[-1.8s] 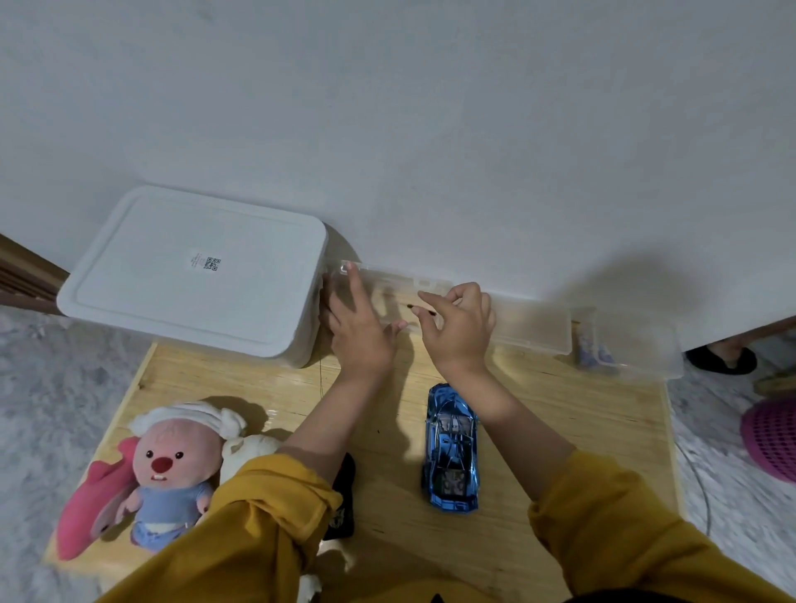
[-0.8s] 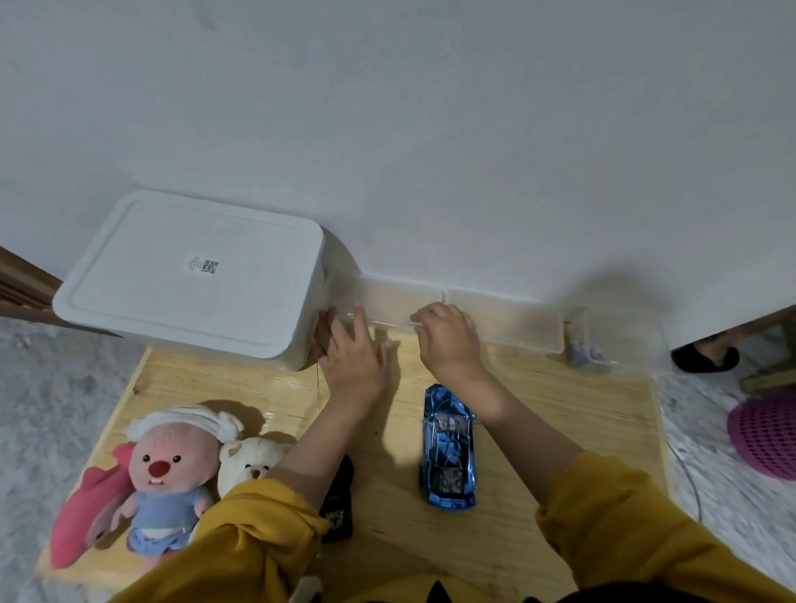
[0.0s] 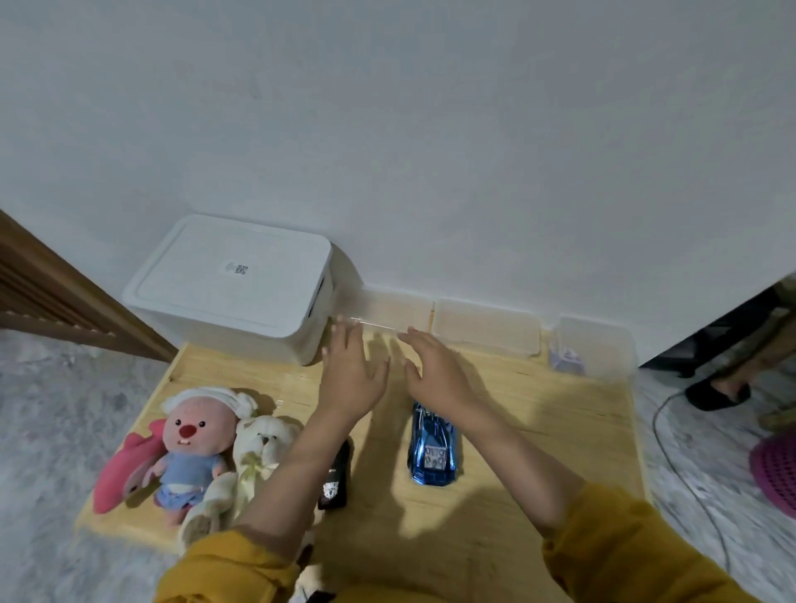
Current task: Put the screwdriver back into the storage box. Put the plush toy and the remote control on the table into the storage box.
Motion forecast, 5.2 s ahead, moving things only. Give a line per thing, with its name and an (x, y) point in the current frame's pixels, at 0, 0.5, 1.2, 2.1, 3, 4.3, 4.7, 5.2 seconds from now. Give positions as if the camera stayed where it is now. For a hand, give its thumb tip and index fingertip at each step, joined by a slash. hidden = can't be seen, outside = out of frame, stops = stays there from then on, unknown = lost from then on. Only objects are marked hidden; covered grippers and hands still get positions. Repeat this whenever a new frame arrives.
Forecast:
white storage box lid: (233, 272) (233, 272) (215, 261) (520, 468) (580, 574) (539, 514) stops
pink plush doll in blue outfit: (193, 451) (193, 451) (193, 451) (193, 451) (193, 451) (192, 375) (177, 230) (242, 273)
white teddy bear: (249, 475) (249, 475) (249, 475) (249, 475) (249, 475) (269, 381) (260, 251) (283, 287)
left hand: (384, 353)/(363, 323) (250, 294)/(228, 276) (184, 280)/(149, 266) (483, 507)/(435, 447) (480, 537)/(465, 497) (200, 375)/(209, 313) (181, 241)/(168, 178) (245, 284)/(249, 246)
right hand: (407, 358)/(399, 329) (315, 301)/(319, 275) (265, 284)/(288, 251) (532, 496)/(588, 445) (521, 526)/(548, 488) (240, 343)/(246, 286) (238, 223)/(263, 165) (268, 255)/(281, 226)

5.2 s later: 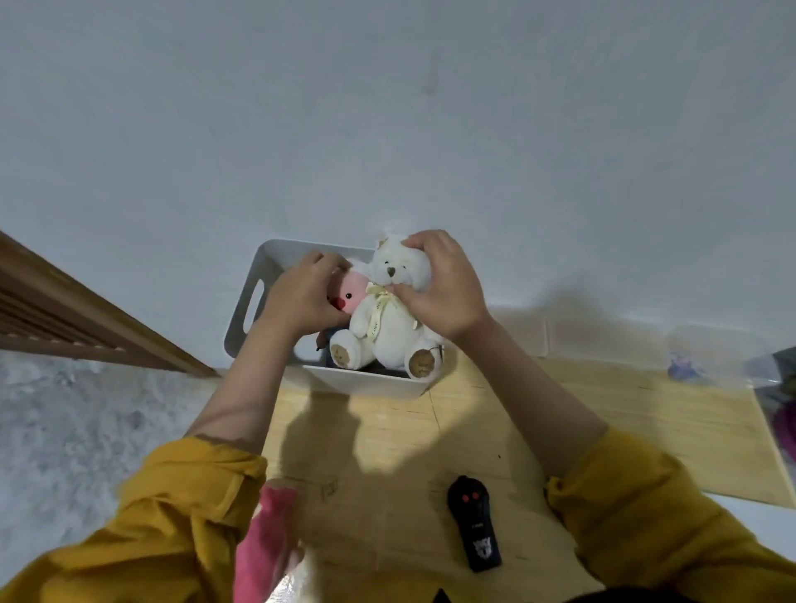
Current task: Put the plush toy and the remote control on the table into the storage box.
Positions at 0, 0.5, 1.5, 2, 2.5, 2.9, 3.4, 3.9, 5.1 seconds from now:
white storage box lid: (761, 518) (761, 518) (761, 518) (761, 518) (761, 518) (761, 518) (761, 518) (761, 518) (755, 590)
pink dolphin plush: (265, 545) (265, 545) (278, 510) (283, 494) (322, 387) (293, 283) (288, 353) (294, 312) (294, 312)
black remote control: (474, 522) (474, 522) (461, 502) (474, 517) (480, 453) (422, 342) (389, 350) (401, 355) (401, 355)
left hand: (351, 315)/(346, 267) (346, 325)/(349, 281) (295, 493)/(259, 453) (312, 528)/(275, 477) (349, 408)/(307, 346) (312, 298)/(304, 256) (305, 311)/(299, 304) (358, 359)/(337, 326) outside/(657, 562)
right hand: (394, 285)/(407, 248) (398, 298)/(402, 267) (451, 513)/(462, 464) (471, 552)/(481, 496) (474, 482)/(494, 436) (427, 358)/(428, 323) (387, 339)/(388, 320) (454, 400)/(448, 378) outside/(758, 550)

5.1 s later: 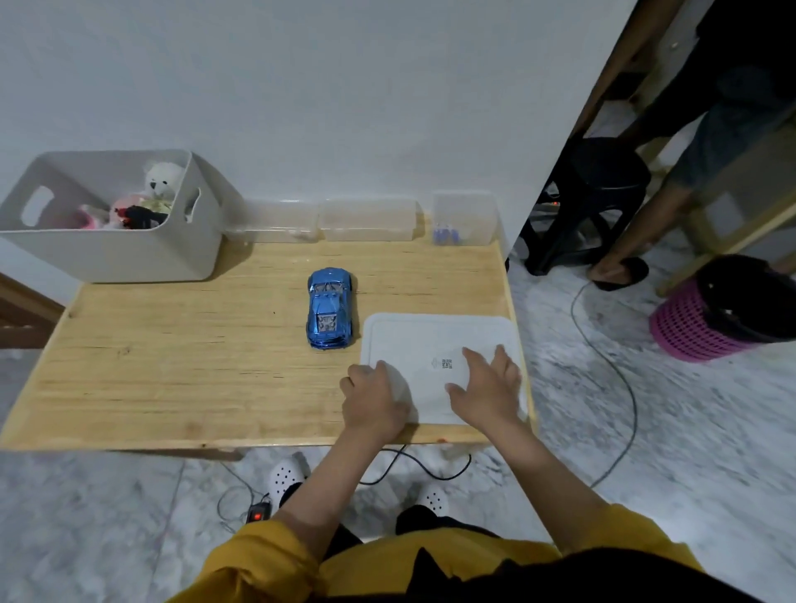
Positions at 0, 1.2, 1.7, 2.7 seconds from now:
white storage box lid: (442, 366) (442, 330) (273, 237) (113, 194)
left hand: (405, 400)/(381, 364) (411, 355)/(377, 327) (230, 260)/(192, 245) (69, 193)/(36, 188)
right hand: (449, 382)/(466, 347) (446, 351)/(498, 306) (274, 246)/(317, 195) (112, 206)/(134, 180)

